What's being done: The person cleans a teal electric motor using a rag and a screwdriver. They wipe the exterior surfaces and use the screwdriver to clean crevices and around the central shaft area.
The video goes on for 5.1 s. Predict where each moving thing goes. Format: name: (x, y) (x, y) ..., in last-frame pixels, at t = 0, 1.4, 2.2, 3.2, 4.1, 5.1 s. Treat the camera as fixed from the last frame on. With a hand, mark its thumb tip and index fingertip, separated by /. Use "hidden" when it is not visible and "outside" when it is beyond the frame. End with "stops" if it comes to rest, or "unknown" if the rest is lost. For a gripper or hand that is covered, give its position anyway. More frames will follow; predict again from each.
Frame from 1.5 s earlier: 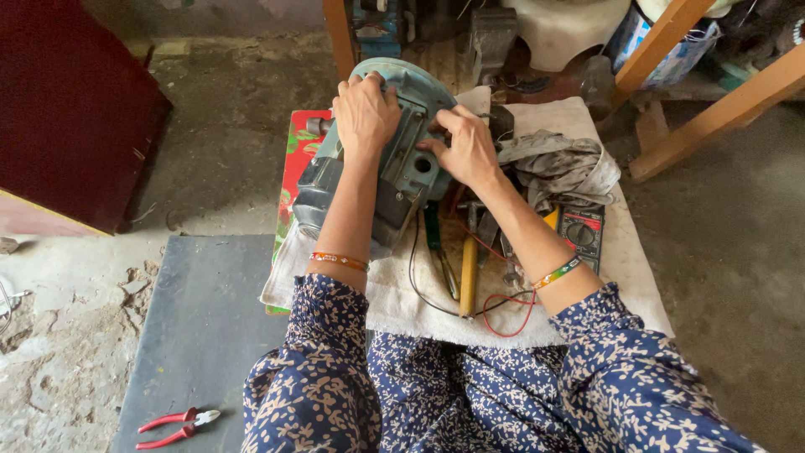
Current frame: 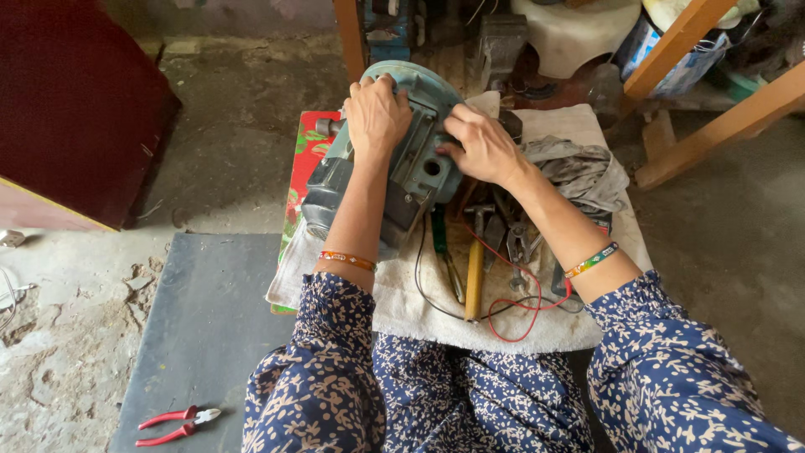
left hand: (402, 93)/(389, 87) (405, 93)/(390, 87) (406, 92)/(392, 86) (404, 91)/(389, 85) (389, 90)/(381, 85) (378, 78)/(373, 68)

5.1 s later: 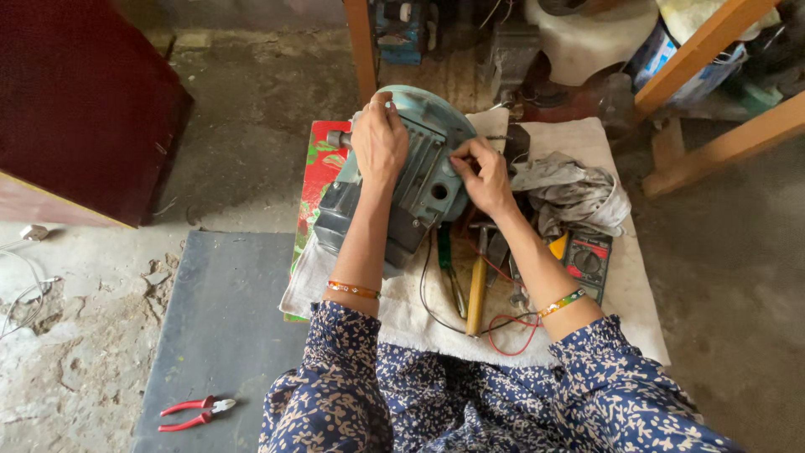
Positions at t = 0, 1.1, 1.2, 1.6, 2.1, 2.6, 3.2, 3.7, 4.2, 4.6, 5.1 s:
left hand: (391, 105)/(387, 95) (404, 113)/(392, 103) (404, 112)/(392, 103) (406, 111)/(393, 103) (405, 112)/(392, 104) stops
right hand: (453, 161)/(457, 156) (449, 181)/(445, 163) (448, 181)/(446, 163) (443, 174)/(451, 163) (442, 174)/(445, 161) (447, 187)/(445, 165) (443, 176)/(446, 161) (447, 168)/(452, 160) (447, 161)/(453, 161) (467, 176)/(459, 167) (464, 230)/(475, 217)

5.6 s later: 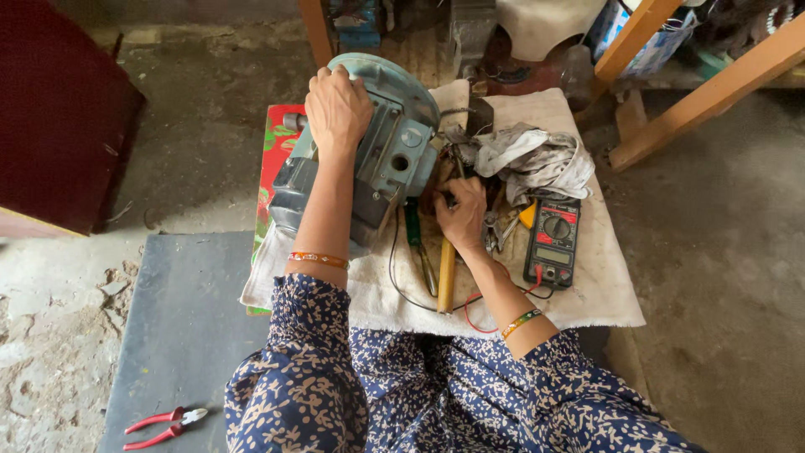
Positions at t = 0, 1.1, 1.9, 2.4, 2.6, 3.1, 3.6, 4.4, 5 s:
left hand: (359, 78)/(345, 78) (404, 68)/(334, 19) (403, 63)/(353, 50) (403, 63)/(352, 52) (403, 63)/(353, 53) (403, 65)/(354, 57) (401, 64)/(350, 49) (403, 65)/(353, 56) (404, 64)/(354, 58)
right hand: (438, 194)/(444, 192) (439, 197)/(443, 192) (438, 198)/(441, 193) (439, 198)/(442, 193) (438, 197)/(443, 194) (439, 197)/(442, 194) (439, 199)/(444, 195) (415, 146)/(412, 103) (413, 148)/(414, 121)

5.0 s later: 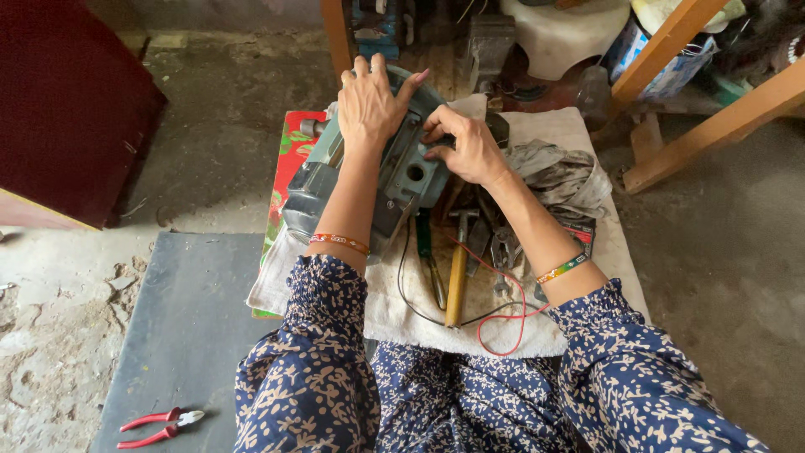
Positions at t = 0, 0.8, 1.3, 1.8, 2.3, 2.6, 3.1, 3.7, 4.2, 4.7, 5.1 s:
right hand: (428, 156)/(432, 130) (430, 154)/(428, 128) (436, 153)/(424, 133) (434, 158)/(428, 134) (432, 156)/(429, 135) (437, 164)/(441, 135) (421, 156)/(427, 136) (424, 155)/(424, 137) (424, 152)/(426, 137) (447, 175)/(457, 144) (452, 195)/(453, 179)

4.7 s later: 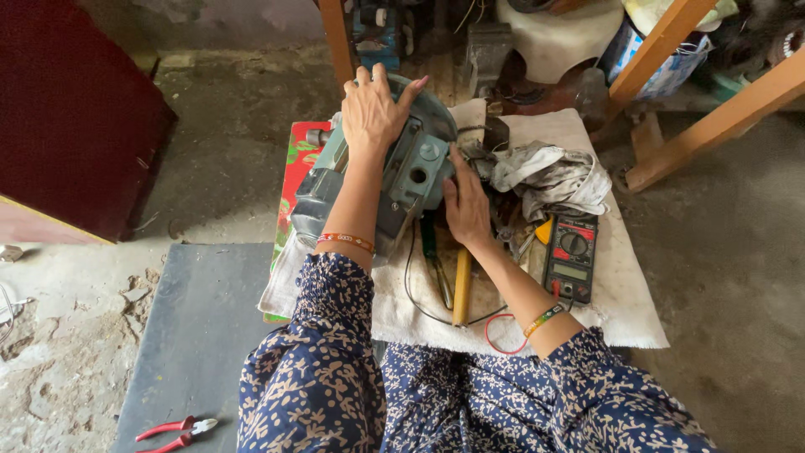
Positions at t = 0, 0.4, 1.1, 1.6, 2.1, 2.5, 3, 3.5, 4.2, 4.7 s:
left hand: (423, 81)/(376, 76) (424, 81)/(376, 70) (396, 91)/(350, 77) (395, 126)/(363, 97) (407, 146)/(390, 105) (399, 150)/(388, 133) (371, 156)/(347, 129) (360, 139)/(350, 127) (368, 154)/(359, 123) (365, 160)/(354, 124)
right hand: (448, 178)/(457, 147) (454, 198)/(455, 182) (451, 199)/(458, 192) (453, 199)/(461, 193) (453, 200)/(461, 195) (453, 199)/(461, 194) (383, 153)/(377, 121) (372, 138)/(368, 99) (391, 195)/(384, 158) (388, 171)/(388, 132)

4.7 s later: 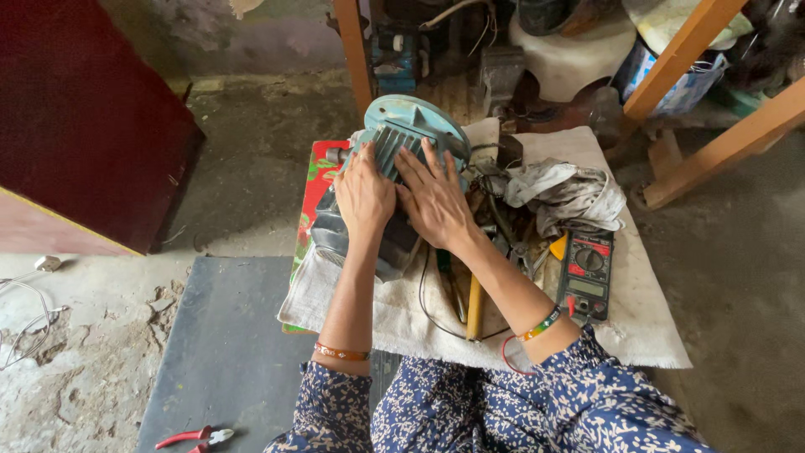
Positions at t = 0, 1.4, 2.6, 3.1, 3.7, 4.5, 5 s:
dirty grey rag: (566, 194) (566, 194) (566, 194) (566, 194) (568, 191) (520, 194) (518, 190)
left hand: (378, 177)/(367, 143) (374, 171)/(368, 145) (374, 154)/(372, 143) (379, 155)/(377, 144) (360, 159)/(365, 147) stops
right hand: (399, 187)/(399, 151) (395, 218)/(397, 177) (391, 200)/(392, 153) (398, 232)/(405, 190) (538, 193)/(535, 180) (424, 201)/(429, 174) (463, 147)/(469, 146)

